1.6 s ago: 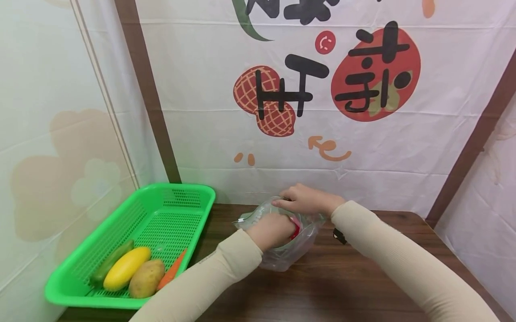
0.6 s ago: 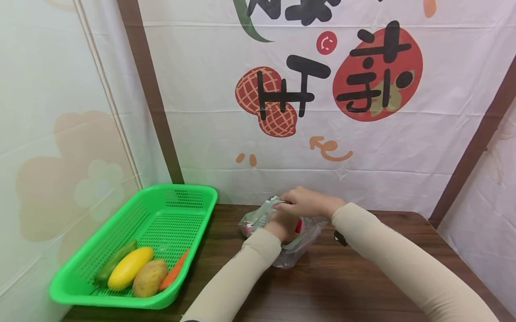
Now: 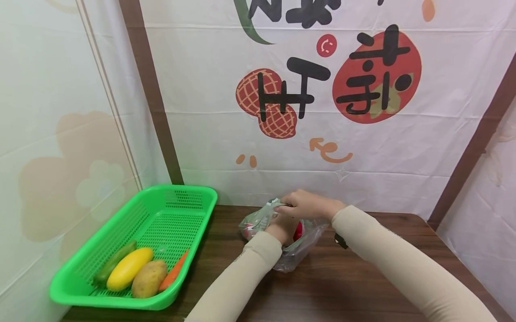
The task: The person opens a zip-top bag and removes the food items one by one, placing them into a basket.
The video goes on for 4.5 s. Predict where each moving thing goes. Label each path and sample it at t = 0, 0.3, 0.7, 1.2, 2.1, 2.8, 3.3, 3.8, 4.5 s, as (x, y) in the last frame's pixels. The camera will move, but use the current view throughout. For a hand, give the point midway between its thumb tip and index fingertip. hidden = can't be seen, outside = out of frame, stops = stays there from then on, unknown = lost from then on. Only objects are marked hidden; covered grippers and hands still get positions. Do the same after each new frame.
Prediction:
red bell pepper: (298, 230) (297, 234) (298, 234) (299, 233) (294, 222) (293, 206) (284, 198) (245, 191) (186, 211)
left hand: (284, 230) (283, 231) (282, 239) (286, 245) (286, 225) (287, 207) (277, 201) (240, 193) (180, 211)
right hand: (274, 213) (274, 215) (274, 214) (276, 213) (274, 203) (282, 202) (281, 206) stops

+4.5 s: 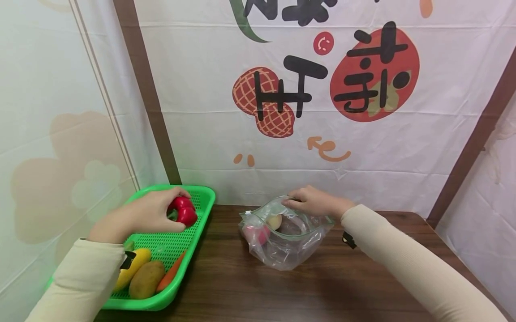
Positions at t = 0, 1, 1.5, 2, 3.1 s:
red bell pepper: (182, 212) (168, 246) (167, 247) stops
left hand: (177, 211) (163, 246) (163, 242) unknown

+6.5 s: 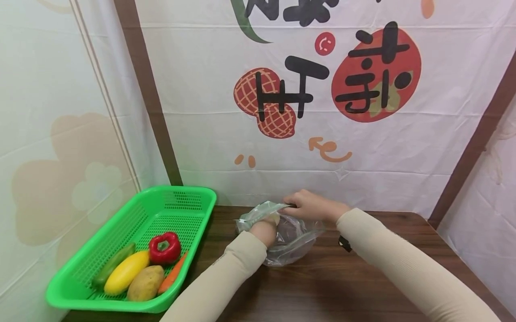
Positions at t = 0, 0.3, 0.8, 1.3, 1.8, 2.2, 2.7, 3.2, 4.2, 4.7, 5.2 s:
pink-red apple: hidden (281, 235) (290, 236) (294, 236) (295, 227) (289, 219) (258, 203) (206, 190) (152, 225) (152, 232) (151, 233)

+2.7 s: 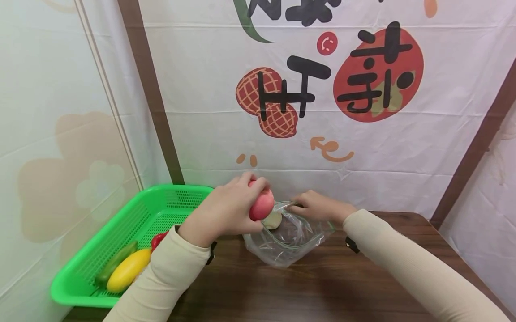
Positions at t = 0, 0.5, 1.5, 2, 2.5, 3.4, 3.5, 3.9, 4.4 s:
pink-red apple: (260, 202) (209, 189) (155, 224) (154, 230) (153, 231) (150, 232) stops
left hand: (253, 208) (202, 190) (147, 221) (145, 231) (141, 231) (191, 204) (194, 203) (229, 211) (272, 227)

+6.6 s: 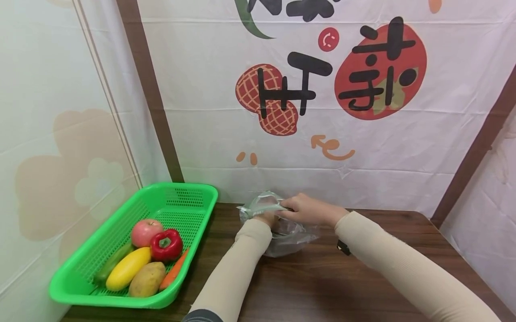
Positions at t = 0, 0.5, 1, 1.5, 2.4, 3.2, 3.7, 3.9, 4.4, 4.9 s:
clear zip-top bag: (280, 226) (279, 227) (279, 226) (281, 227) (286, 229) stops
pale yellow and pink peach: hidden hidden hidden (291, 225) (290, 220) (276, 207) (230, 194) (213, 195) (194, 205) (194, 223)
left hand: (266, 212) (265, 210) (277, 226) (277, 223) (284, 220) (270, 208) (226, 196) (209, 195) (188, 205) (184, 222)
right hand: (272, 216) (273, 217) (273, 215) (274, 207) (282, 201) (284, 209) (287, 210) (287, 212) stops

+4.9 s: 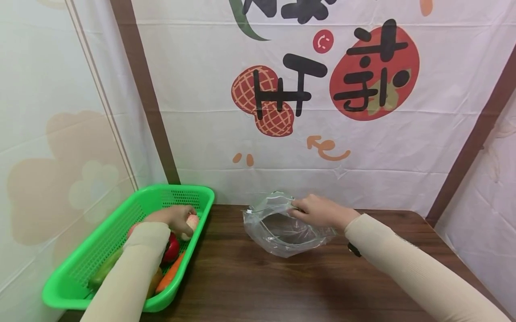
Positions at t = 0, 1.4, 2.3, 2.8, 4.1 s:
clear zip-top bag: (285, 227) (293, 229) (317, 234) (334, 236) (369, 237)
left hand: (181, 224) (206, 209) (234, 213) (246, 220) (260, 228)
right hand: (284, 215) (282, 215) (312, 226) (333, 231) (375, 235)

